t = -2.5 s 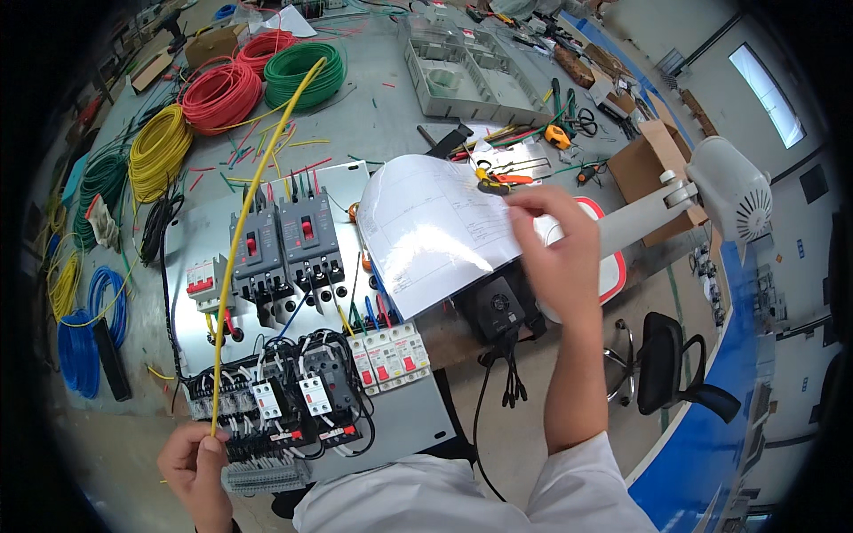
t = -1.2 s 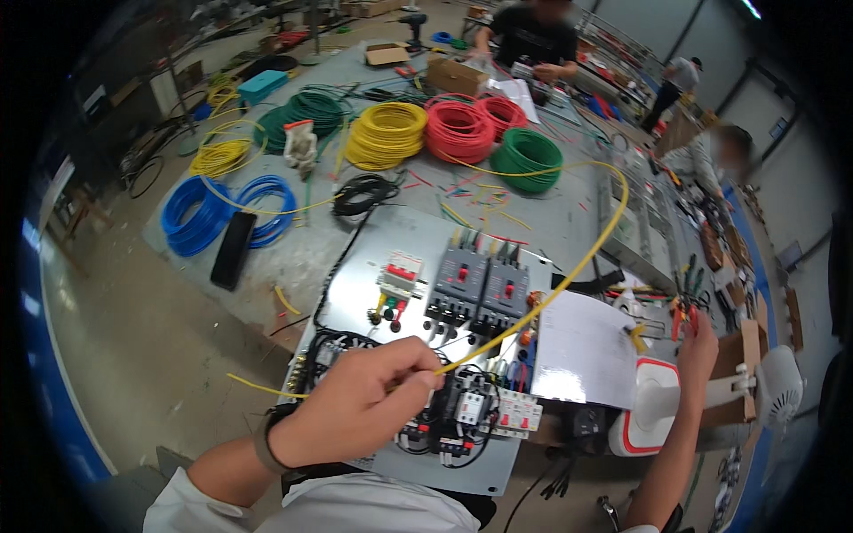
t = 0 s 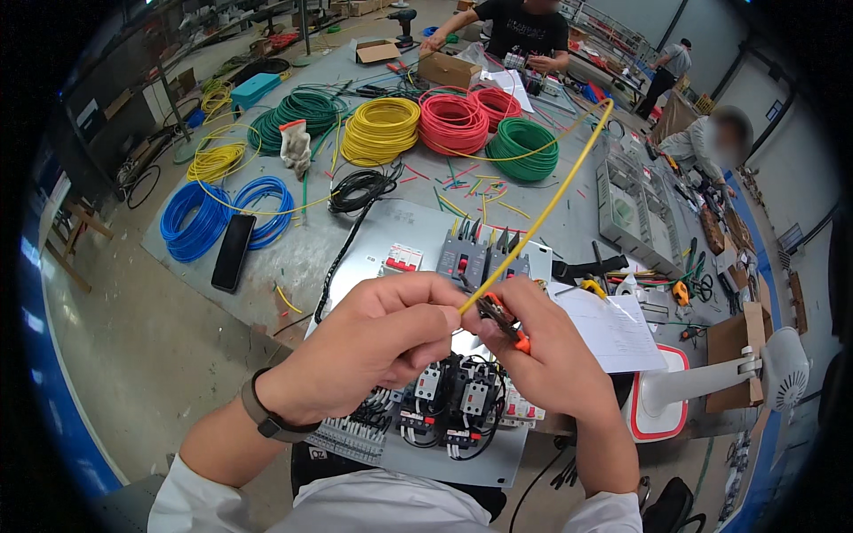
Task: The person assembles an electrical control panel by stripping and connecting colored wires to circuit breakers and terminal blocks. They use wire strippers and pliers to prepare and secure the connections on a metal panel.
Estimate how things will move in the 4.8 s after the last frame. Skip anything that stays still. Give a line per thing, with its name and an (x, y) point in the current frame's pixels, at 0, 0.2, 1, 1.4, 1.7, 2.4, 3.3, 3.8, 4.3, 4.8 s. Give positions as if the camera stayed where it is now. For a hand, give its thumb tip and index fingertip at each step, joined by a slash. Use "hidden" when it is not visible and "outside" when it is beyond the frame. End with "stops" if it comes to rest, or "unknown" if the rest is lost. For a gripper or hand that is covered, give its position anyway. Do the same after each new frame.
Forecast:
orange-handled wire strippers: (507, 324) (501, 324) (505, 327) (502, 322) (507, 313) (594, 328) (573, 339) stops
short yellow wire: hidden hidden hidden hidden hidden (449, 386) (536, 375) (524, 395) (523, 407) (481, 401)
long yellow wire: (553, 204) (569, 210) (580, 224) (573, 225) (560, 224) (456, 261) stops
left hand: (450, 312)/(469, 324) (457, 323)/(481, 329) (463, 332)/(485, 331) (457, 328)/(477, 334) (476, 329)/(478, 338) (419, 406)/(418, 407) (437, 448)/(428, 445) (411, 468)/(404, 477) (395, 484)/(386, 492) (389, 444)/(396, 442)
right hand: (485, 335)/(489, 306) (482, 340)/(485, 307) (481, 349)/(481, 311) (488, 337)/(486, 305) (494, 320)/(502, 297) (592, 332)/(608, 310) (458, 426)/(488, 401) (535, 384)/(551, 370) (608, 335)/(600, 335) (546, 367)/(528, 364)

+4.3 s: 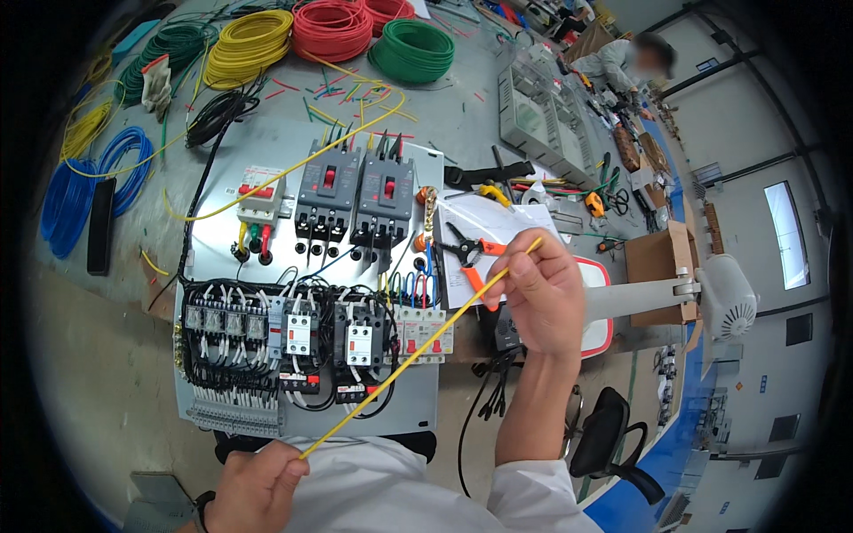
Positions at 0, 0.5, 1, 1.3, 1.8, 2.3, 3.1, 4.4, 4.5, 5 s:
short yellow wire: (420, 352) (361, 355) (241, 287) (248, 253) (237, 250) (256, 235) (274, 230) (302, 315) (312, 359) (356, 285)
green wire: hidden hidden hidden hidden hidden (433, 78) (302, 203) (303, 299) (309, 303) (362, 284)
left hand: (302, 464)/(298, 475) (274, 424)/(281, 418) (225, 367)/(231, 380) (227, 326)/(231, 344) (220, 322)/(225, 345) (228, 320)/(234, 335) (275, 221)/(304, 232) (301, 112)/(336, 107) (302, 137)/(339, 130) (373, 222)/(396, 203)
right hand: (520, 251)/(509, 250) (439, 302)/(414, 299) (451, 122)/(440, 126) (458, 89)/(459, 78) (456, 78)/(450, 70) (465, 78)/(469, 77) (337, 80)/(324, 71) (302, 328)/(292, 348) (304, 319)/(287, 342) (375, 308)/(338, 339)

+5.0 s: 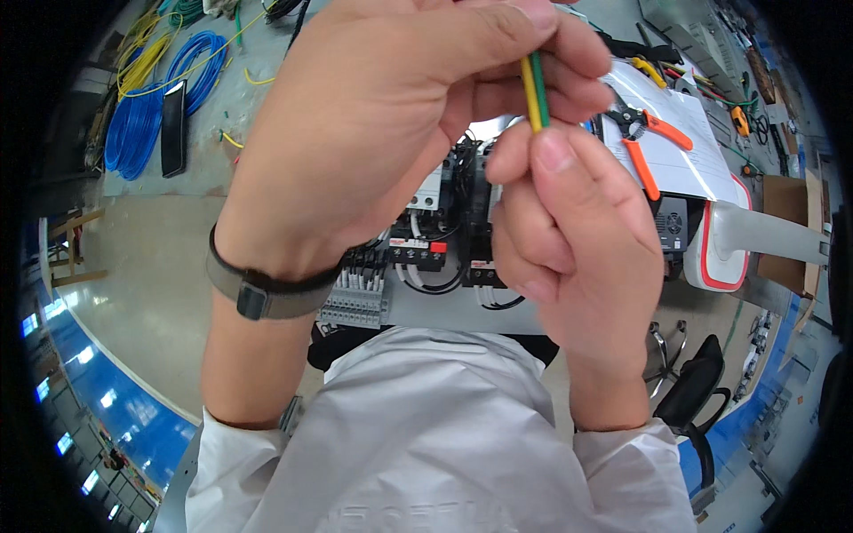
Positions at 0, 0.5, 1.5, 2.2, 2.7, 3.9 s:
orange-handled wire strippers: (640, 133) (640, 133) (640, 133) (648, 122) (582, 18) (559, 16)
short yellow wire: (529, 87) (545, 54) (503, 157) (357, 138) (345, 142) (297, 174)
green wire: (540, 87) (561, 49) (505, 168) (353, 148) (346, 150) (298, 184)
left hand: outside (589, 60)/(594, 52) outside outside outside (448, 1)/(480, 5)
right hand: (558, 128)/(492, 175) (555, 274)/(518, 311) (443, 390)/(409, 376) (657, 145)/(658, 105) (595, 63)/(594, 65) (551, 30)/(554, 38)

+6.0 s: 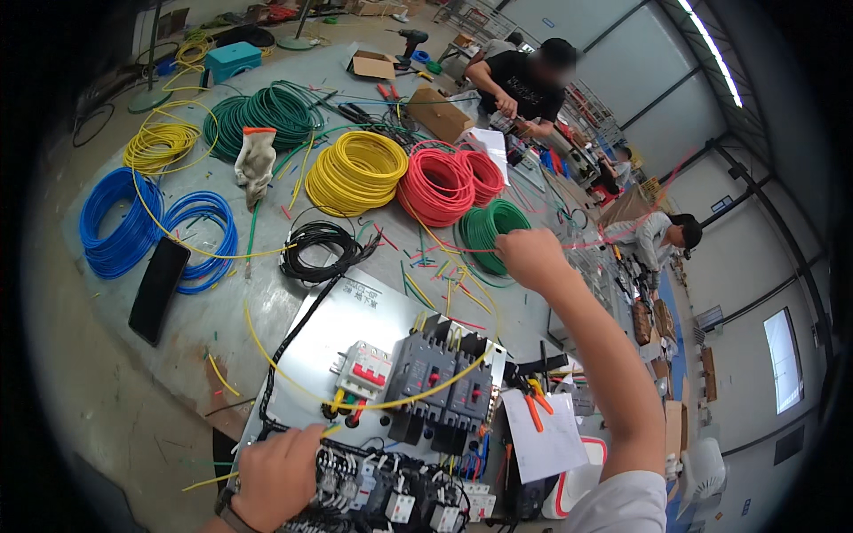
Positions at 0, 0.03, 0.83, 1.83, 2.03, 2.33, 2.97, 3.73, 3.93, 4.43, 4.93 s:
short yellow wire: (235, 474) (235, 475) (419, 493) (400, 496) (403, 494) (395, 498) (390, 485) (495, 508) (499, 481) (469, 488) (439, 509)
green wire: (225, 464) (226, 464) (416, 511) (405, 497) (410, 496) (402, 498) (395, 487) (498, 523) (498, 486) (465, 486) (447, 512)
red wire: (573, 247) (583, 259) (574, 473) (609, 420) (609, 420) (609, 420) (537, 308) (571, 486) (552, 510) outside outside
left hand: (312, 452)/(319, 432) (312, 449)/(320, 429) (499, 375)/(504, 381) (448, 383)/(459, 384) (442, 384)/(454, 387) (423, 390)/(435, 388) (397, 387)/(417, 386) (503, 393)/(513, 415) (487, 386)/(499, 413) (449, 391)/(466, 416) (433, 384)/(450, 408)
right hand: (509, 253)/(513, 253) (515, 263)/(521, 263) (566, 473)/(562, 473) (524, 524)/(512, 523) (563, 525)/(566, 510) (579, 406)/(585, 385) (541, 314)/(544, 300) (549, 496)/(547, 487) (529, 517)/(512, 520) outside outside

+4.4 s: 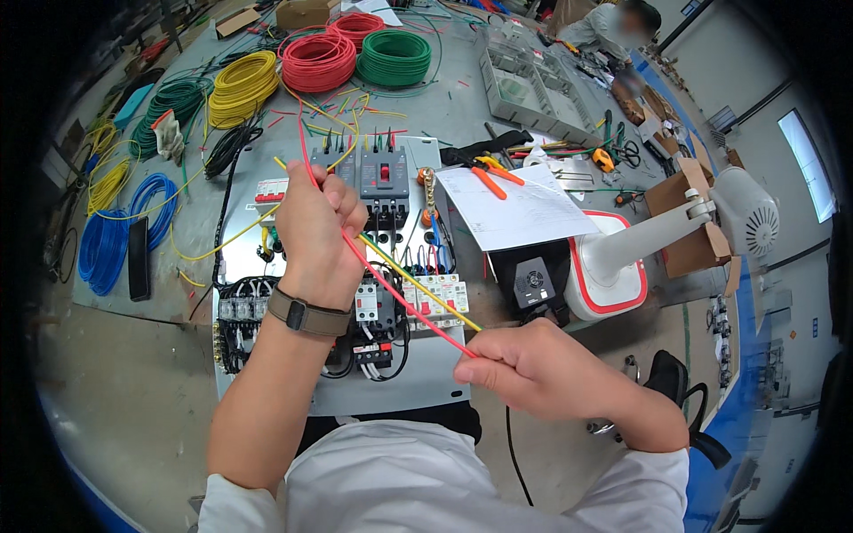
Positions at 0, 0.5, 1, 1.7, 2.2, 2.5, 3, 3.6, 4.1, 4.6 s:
orange-handled wire strippers: (490, 175) (490, 175) (490, 175) (490, 175) (490, 175) (490, 175) (490, 175) (501, 175) (357, 171) (304, 178)
short yellow wire: (393, 266) (378, 308) (363, 319) (348, 324) (349, 320) (350, 304) (318, 335) (313, 334) (306, 323) (304, 321)
green wire: (386, 265) (390, 310) (365, 317) (348, 319) (337, 297) (357, 310) (331, 340) (322, 338) (315, 340) (330, 420)
red wire: (380, 277) (373, 287) (357, 300) (352, 317) (351, 310) (341, 291) (330, 330) (290, 320) (259, 303) (247, 296)
left hand: (298, 160)/(323, 173) (284, 162)/(305, 172) (272, 166)/(295, 164) (258, 169)/(283, 166) (273, 179)/(301, 174) (298, 188)/(306, 200) (284, 185)/(291, 197) (281, 199)/(300, 202) (280, 202)/(307, 197) (275, 203)/(304, 195)
right hand: (462, 374)/(487, 380) (461, 352)/(440, 334) (427, 354)/(401, 354) (415, 369)/(399, 396) (418, 374)/(394, 396) (426, 384)/(414, 416) (431, 329)/(420, 331) (494, 183)/(495, 163) (363, 184)/(373, 187) (316, 199)/(330, 196)

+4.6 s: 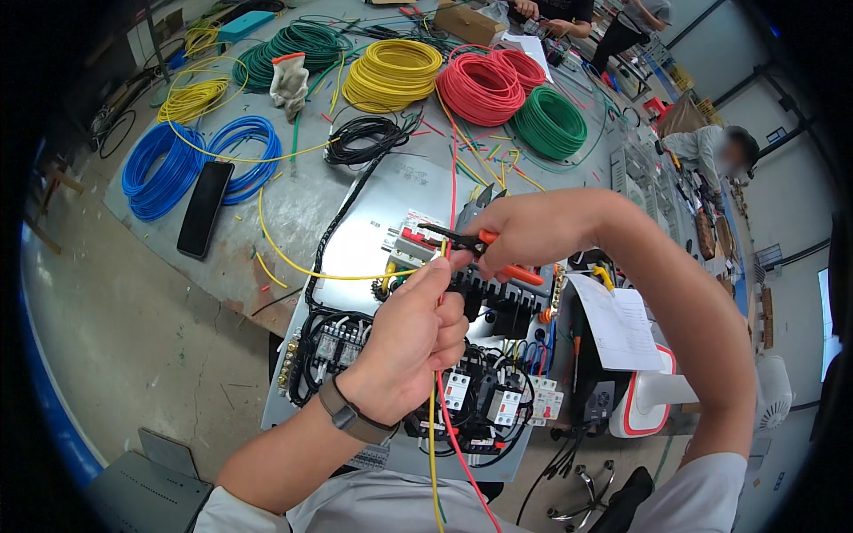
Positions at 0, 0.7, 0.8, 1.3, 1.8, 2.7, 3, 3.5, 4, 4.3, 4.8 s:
orange-handled wire strippers: (480, 245) (471, 249) (477, 234) (598, 272) (605, 298) stops
short yellow wire: (432, 400) (432, 404) (433, 405) (333, 392) (322, 407) (246, 391) (265, 415) (293, 363) (332, 300) (349, 302) (388, 276)
green wire: (440, 504) (440, 513) (440, 512) (344, 406) (333, 414) (244, 376) (292, 425) (300, 362) (341, 306) (345, 306) (381, 296)
red wire: (444, 406) (443, 408) (444, 410) (348, 398) (355, 416) (250, 395) (270, 414) (295, 369) (327, 307) (341, 316) (381, 314)
left hand: (444, 262)/(471, 261) (446, 262)/(473, 264) (447, 261)/(474, 263) (301, 227)/(337, 211) (234, 225)/(276, 194) (140, 204)/(154, 218) (146, 234)/(145, 294) (157, 248)/(164, 297) (226, 254)/(258, 242) (270, 295)/(282, 292) (295, 257)/(302, 252)
right hand: (486, 276)/(492, 273) (474, 291)/(476, 270) (475, 285)/(481, 265) (595, 289)/(603, 268) (462, 492)/(434, 418) (372, 481)/(346, 448) (417, 497)/(389, 463) (451, 398)/(437, 378) (457, 332)/(451, 316) (456, 331)/(457, 314) (487, 314)/(490, 305)

